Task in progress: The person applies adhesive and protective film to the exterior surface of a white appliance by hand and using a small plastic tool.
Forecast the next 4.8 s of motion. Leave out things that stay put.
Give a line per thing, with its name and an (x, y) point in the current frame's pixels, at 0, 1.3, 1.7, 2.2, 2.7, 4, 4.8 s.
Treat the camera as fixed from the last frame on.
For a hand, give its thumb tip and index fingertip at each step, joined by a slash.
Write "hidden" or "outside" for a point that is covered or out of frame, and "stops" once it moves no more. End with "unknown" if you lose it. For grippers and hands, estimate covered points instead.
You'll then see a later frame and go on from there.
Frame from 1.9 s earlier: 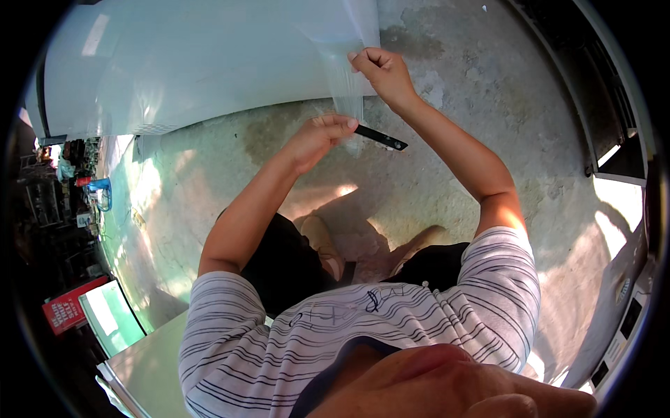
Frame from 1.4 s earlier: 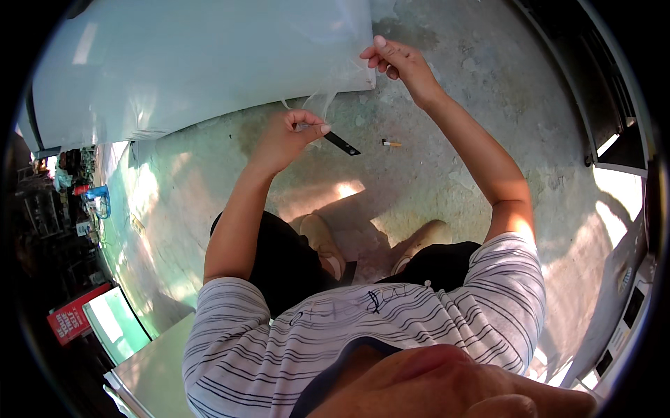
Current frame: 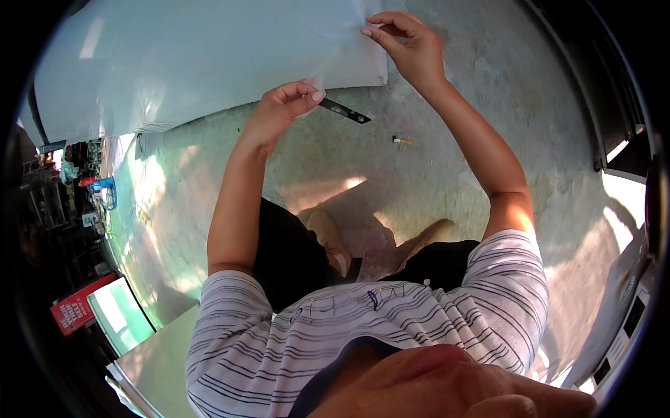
small black blade tool: (342, 110) (380, 6) (382, 11) (387, 26) (371, 87) (354, 72) (360, 87)
piece of clear plastic film: (313, 86) (349, 144) (358, 146) stops
left hand: (320, 95)/(319, 96) (338, 125)/(336, 112) (346, 135)/(335, 116) (352, 125)/(340, 111) (355, 95)/(348, 86) (328, 82)/(324, 81) (337, 89)/(334, 87)
right hand: (366, 31)/(374, 23) (395, 15)/(388, 5) (396, 16)/(389, 9) (399, 32)/(393, 24) (382, 86)/(377, 80) (413, 24)/(398, 18) (367, 99)/(362, 86)

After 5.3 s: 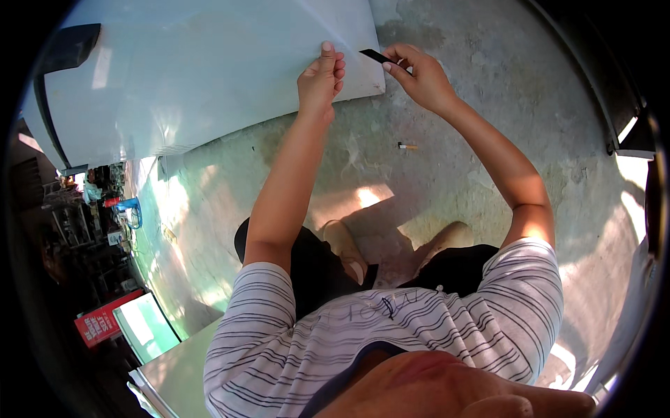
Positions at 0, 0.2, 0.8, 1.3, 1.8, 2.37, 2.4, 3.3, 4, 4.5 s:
small black blade tool: (383, 60) (381, 50) (373, 46) (375, 50) (383, 61) (387, 71) (386, 69) (377, 43) (374, 38) (399, 52)
left hand: (332, 48)/(340, 59) (335, 49)/(342, 58) (337, 55)/(338, 60) (336, 56)/(340, 62) (338, 57)/(339, 62) (338, 57)/(340, 63) (338, 57)/(340, 63) (345, 57)/(350, 69) stops
right hand: (386, 67)/(385, 59) (385, 56)/(384, 46) (379, 47)/(377, 40) (379, 51)/(377, 45) (384, 63)/(382, 56) (387, 74)/(386, 68) (386, 72)/(386, 66) (368, 49)/(376, 44) (353, 41)/(362, 46) (381, 63)/(388, 71)

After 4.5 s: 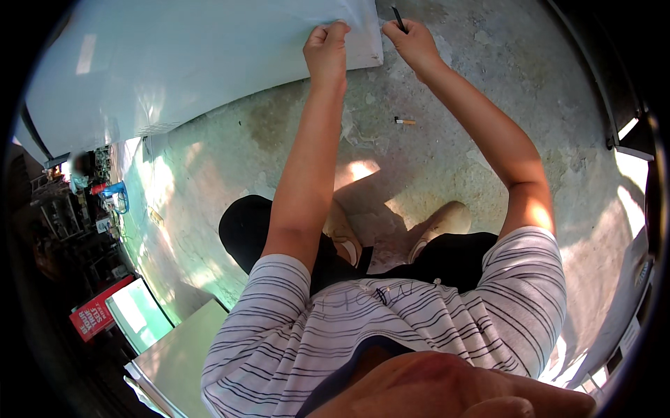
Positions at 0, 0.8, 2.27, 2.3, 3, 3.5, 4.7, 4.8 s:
small black blade tool: (400, 21) (384, 11) (420, 19) (418, 25) (413, 50) (385, 23) (381, 30) (382, 33)
left hand: (343, 24)/(344, 30) (345, 31)/(348, 36) (340, 57)/(342, 68) (337, 60)/(339, 70) (348, 22)/(362, 30) (373, 67)/(372, 71) (354, 23)/(353, 34) (354, 23)/(353, 32)
right hand: (380, 31)/(387, 40) (359, 20)/(367, 22) (403, 25)/(409, 27) (400, 30)/(406, 33) (404, 32)/(394, 45) (384, 27)/(385, 26) (384, 29)/(383, 25) (386, 33)/(385, 27)

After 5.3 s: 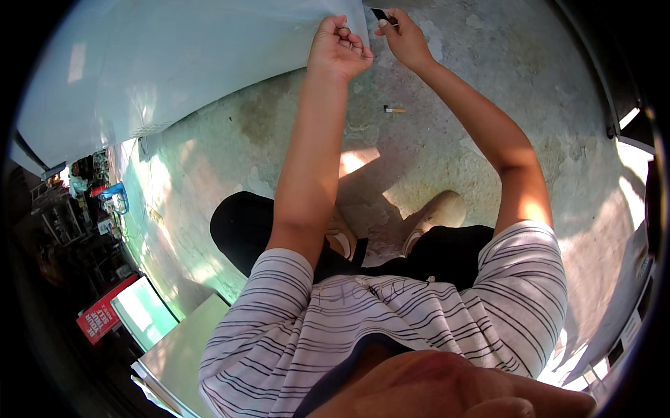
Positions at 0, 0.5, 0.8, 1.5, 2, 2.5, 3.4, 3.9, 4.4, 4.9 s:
small black blade tool: (385, 18) (386, 15) (378, 19) (364, 25) (400, 52) (391, 90) (392, 42) (367, 26) (365, 29) (369, 34)
left hand: (343, 15)/(338, 26) (340, 23)/(338, 34) (333, 21)/(334, 29) (339, 89)/(336, 98) (340, 71)/(326, 63) (363, 57)/(360, 58) (338, 82)/(327, 85) (330, 25)/(337, 43) (332, 28)/(337, 37) (334, 30)/(338, 40)
right hand: (380, 21)/(382, 18) (383, 21)/(385, 18) (376, 24)/(379, 23) (364, 27)/(366, 22) (397, 54)/(401, 29) (394, 91)/(376, 43) (397, 49)/(395, 43) (372, 32)/(371, 23) stops

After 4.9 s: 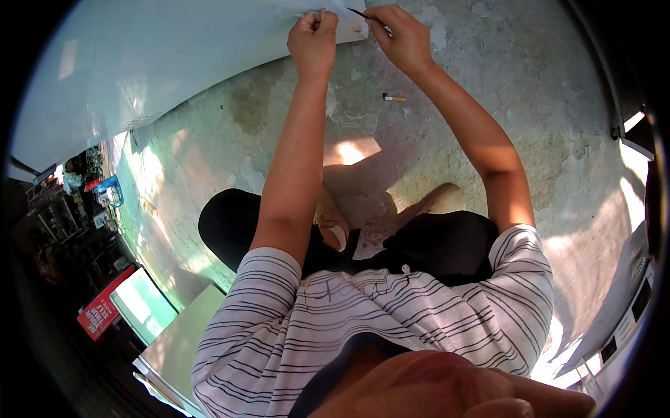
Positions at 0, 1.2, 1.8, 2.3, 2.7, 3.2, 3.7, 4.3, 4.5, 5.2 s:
small black blade tool: (368, 18) (386, 42) (404, 66) (399, 91) (380, 31) (359, 12) (374, 13) (348, 19) (351, 16) (359, 12)
left hand: (329, 13)/(333, 24) (332, 18)/(335, 26) (339, 48)/(345, 58) (327, 14)/(333, 19) (331, 16)/(336, 29) (360, 52)/(362, 56) (335, 13)/(337, 19) (330, 36)/(330, 33) (322, 15)/(315, 18) (313, 19)/(310, 29)
right hand: (370, 18)/(369, 10) (391, 46)/(389, 41) (401, 63)/(406, 59) (397, 88)/(402, 86) (368, 27)/(373, 28) (341, 16)/(358, 18) (350, 13)/(357, 19) (347, 15)/(342, 10) (343, 17)/(346, 11) (335, 14)/(344, 23)

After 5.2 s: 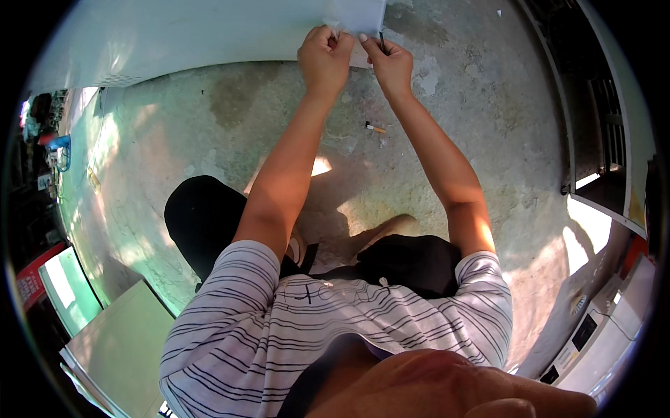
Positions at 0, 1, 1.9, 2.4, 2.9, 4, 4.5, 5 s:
small black blade tool: (383, 44) (390, 51) (382, 42) (398, 51) (385, 45) (386, 60) (385, 46) (382, 89)
left hand: (346, 35)/(337, 43) (372, 38)/(365, 50) (363, 42)/(355, 48) (350, 39)/(344, 45) (349, 47)/(343, 58) (365, 42)/(363, 52) (360, 48)/(358, 61) (353, 96)/(349, 107)
right hand: (364, 38)/(365, 49) (372, 45)/(373, 54) (367, 41)/(380, 45) (380, 50)/(386, 60) (361, 44)/(366, 55) (367, 56)/(364, 63) (365, 46)/(376, 52) (361, 88)/(364, 97)

